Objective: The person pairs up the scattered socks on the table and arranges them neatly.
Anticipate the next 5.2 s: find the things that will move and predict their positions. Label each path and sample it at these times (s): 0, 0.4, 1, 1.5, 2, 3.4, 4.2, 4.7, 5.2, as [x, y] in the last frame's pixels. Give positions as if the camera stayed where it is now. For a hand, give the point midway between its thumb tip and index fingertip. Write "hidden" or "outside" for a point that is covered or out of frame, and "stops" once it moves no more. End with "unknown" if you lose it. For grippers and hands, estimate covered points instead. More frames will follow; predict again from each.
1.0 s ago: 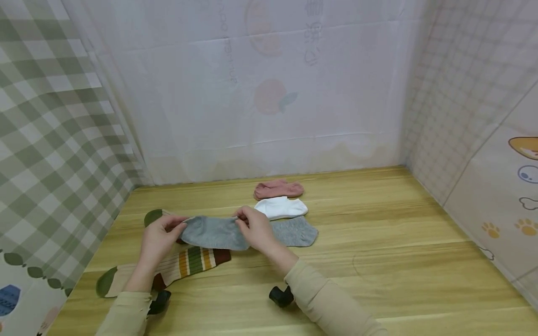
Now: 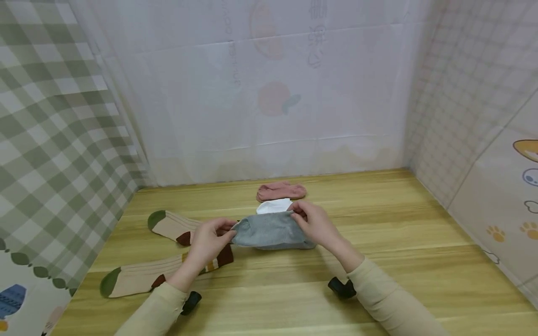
gray ankle sock: [271, 231] [283, 229] [285, 234] [285, 234] [285, 235] [291, 231] stops
left hand: [241, 230] [253, 229] [258, 236] [258, 234] [258, 236] [230, 230] [210, 223] [197, 217] [187, 214]
right hand: [295, 216] [309, 212] [309, 221] [308, 221] [308, 221] [297, 214] [277, 216] [259, 216] [246, 220]

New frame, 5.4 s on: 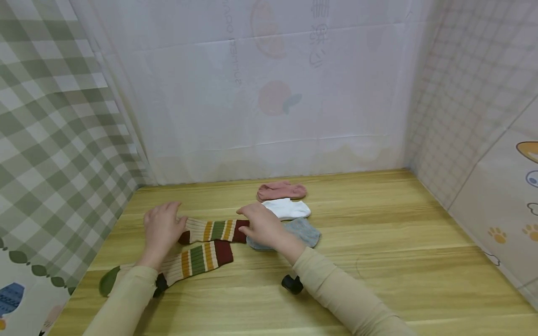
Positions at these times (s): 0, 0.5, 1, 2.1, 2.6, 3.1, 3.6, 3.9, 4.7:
beige striped crew sock: [197, 230] [197, 230] [197, 229] [197, 229] [196, 230] [196, 229] [200, 219] [199, 213] [232, 215]
left hand: [185, 212] [180, 208] [169, 209] [158, 214] [157, 217] [153, 208] [148, 197] [147, 189] [180, 192]
right hand: [242, 222] [236, 227] [234, 229] [239, 230] [239, 230] [236, 226] [236, 220] [236, 216] [278, 205]

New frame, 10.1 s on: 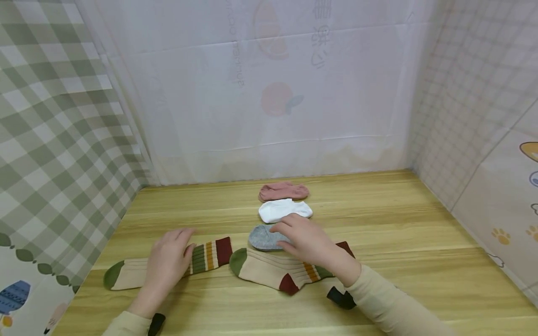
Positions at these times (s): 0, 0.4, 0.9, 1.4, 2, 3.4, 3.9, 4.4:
beige striped crew sock: [193, 260] [193, 260] [193, 260] [193, 260] [193, 260] [172, 267] stops
left hand: [197, 239] [179, 236] [156, 238] [134, 245] [121, 252] [119, 265] unknown
right hand: [279, 240] [260, 238] [243, 234] [231, 239] [224, 242] [226, 251] [226, 249] [220, 245]

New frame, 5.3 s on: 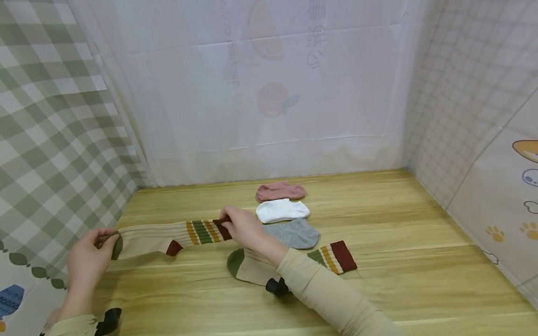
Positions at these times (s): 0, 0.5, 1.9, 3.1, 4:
beige striped crew sock: [178, 234] [191, 229] [271, 244] [290, 265] [291, 268]
left hand: [116, 237] [130, 229] [218, 236] [242, 252] [241, 254]
right hand: [225, 224] [243, 215] [320, 214] [338, 235] [342, 245]

